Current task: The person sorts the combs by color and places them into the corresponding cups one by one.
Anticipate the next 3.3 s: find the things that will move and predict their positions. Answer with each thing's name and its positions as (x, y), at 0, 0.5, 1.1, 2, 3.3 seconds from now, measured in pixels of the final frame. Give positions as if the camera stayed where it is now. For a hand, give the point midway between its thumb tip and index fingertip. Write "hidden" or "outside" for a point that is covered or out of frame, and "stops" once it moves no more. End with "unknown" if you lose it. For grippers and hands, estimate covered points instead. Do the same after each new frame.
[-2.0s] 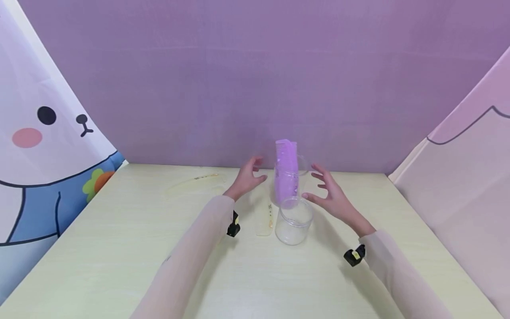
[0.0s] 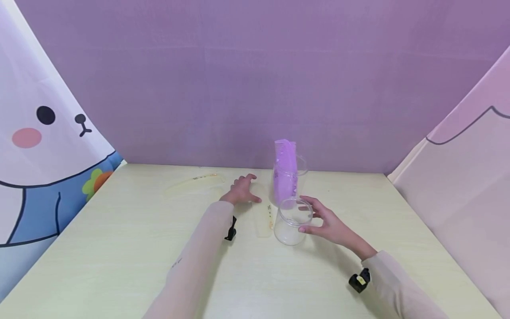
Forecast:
cream comb with printed spine: (264, 212) (264, 212) (263, 210) (262, 198) (264, 161)
left hand: (257, 189) (256, 187) (257, 184) (257, 172) (254, 135)

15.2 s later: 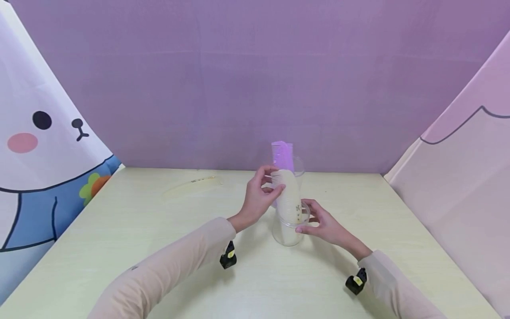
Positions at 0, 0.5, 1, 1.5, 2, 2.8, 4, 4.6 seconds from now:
left hand: (279, 178) (278, 178) (276, 178) (263, 181) (236, 182) (194, 180) (189, 184) (190, 184)

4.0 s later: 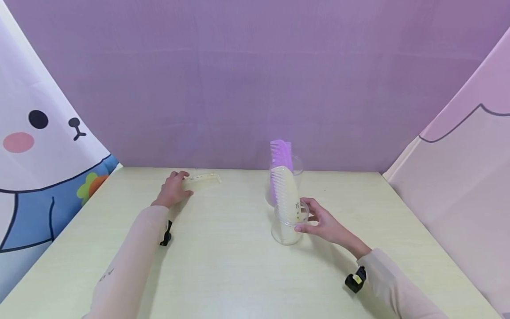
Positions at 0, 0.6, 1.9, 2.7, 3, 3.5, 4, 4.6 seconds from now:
cream comb with printed spine: (194, 182) (196, 182) (207, 165) (220, 169) (228, 166) (239, 159) (257, 158) (281, 172)
left hand: (188, 183) (190, 183) (199, 168) (213, 167) (220, 165) (233, 158) (250, 158) (274, 171)

